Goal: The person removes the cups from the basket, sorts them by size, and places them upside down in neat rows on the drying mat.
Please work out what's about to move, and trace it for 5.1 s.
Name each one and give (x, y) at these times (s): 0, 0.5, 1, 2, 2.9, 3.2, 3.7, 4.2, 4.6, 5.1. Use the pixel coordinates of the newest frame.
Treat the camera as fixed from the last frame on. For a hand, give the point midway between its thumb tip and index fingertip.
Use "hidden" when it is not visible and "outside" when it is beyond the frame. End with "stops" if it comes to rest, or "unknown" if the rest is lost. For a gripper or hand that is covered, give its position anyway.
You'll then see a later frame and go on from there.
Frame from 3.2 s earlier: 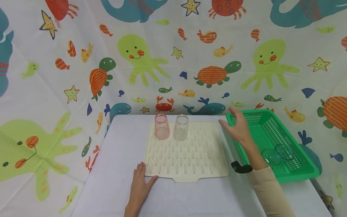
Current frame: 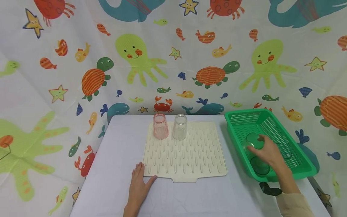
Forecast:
small yellow-green glass cup: (253, 142) (253, 137) (247, 134) (219, 135) (199, 141) (194, 144) (189, 149) (186, 150) stops
right hand: (252, 141) (255, 135) (248, 133) (218, 136) (197, 143) (192, 145) (187, 150) (184, 152) (183, 153) (180, 157)

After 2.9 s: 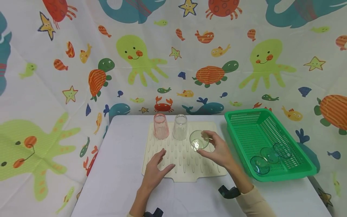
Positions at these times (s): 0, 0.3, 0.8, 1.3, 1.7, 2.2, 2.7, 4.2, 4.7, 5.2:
small yellow-green glass cup: (198, 140) (194, 143) (188, 148) (186, 149) (185, 149) (184, 148) (181, 150) (171, 142) (167, 142) (165, 142)
left hand: (167, 158) (174, 153) (181, 150) (181, 151) (180, 149) (178, 149) (171, 152) (150, 165) (147, 168) (147, 170)
right hand: (197, 142) (192, 144) (187, 149) (184, 151) (183, 152) (180, 156) (184, 154) (171, 140) (165, 140) (163, 140)

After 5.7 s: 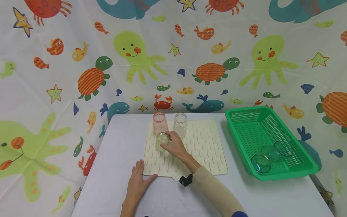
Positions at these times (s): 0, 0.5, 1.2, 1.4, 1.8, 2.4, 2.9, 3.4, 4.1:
right hand: (160, 139) (159, 139) (160, 137) (161, 136) (166, 132) (186, 125) (208, 123) (229, 129) (253, 137)

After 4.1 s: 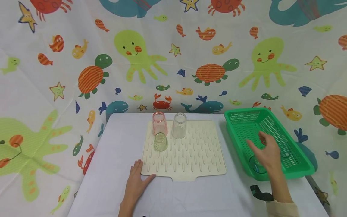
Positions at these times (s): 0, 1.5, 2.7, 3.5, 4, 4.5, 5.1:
small blue glass cup: (258, 164) (258, 163) (258, 155) (261, 146) (249, 140) (237, 142) (220, 146)
right hand: (252, 138) (256, 161) (257, 153) (262, 142) (250, 140) (237, 141) (217, 146)

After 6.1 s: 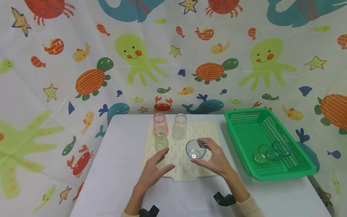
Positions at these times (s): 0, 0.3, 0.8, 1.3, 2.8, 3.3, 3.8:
small blue glass cup: (196, 150) (191, 153) (188, 157) (187, 158) (184, 157) (188, 154) (190, 149)
left hand: (168, 157) (177, 155) (183, 157) (183, 159) (175, 159) (172, 161) (162, 164)
right hand: (192, 151) (187, 154) (185, 159) (184, 161) (185, 161) (188, 155) (190, 147)

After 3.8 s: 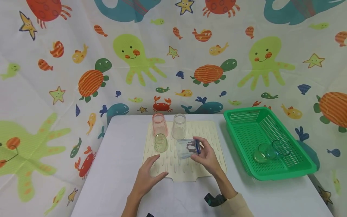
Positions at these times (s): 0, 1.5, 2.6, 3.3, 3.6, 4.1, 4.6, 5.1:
small blue glass cup: (189, 148) (180, 143) stops
left hand: (161, 165) (146, 171) stops
right hand: (189, 147) (179, 141) (177, 142) (180, 139) (183, 137) (193, 134) (209, 132) (228, 134)

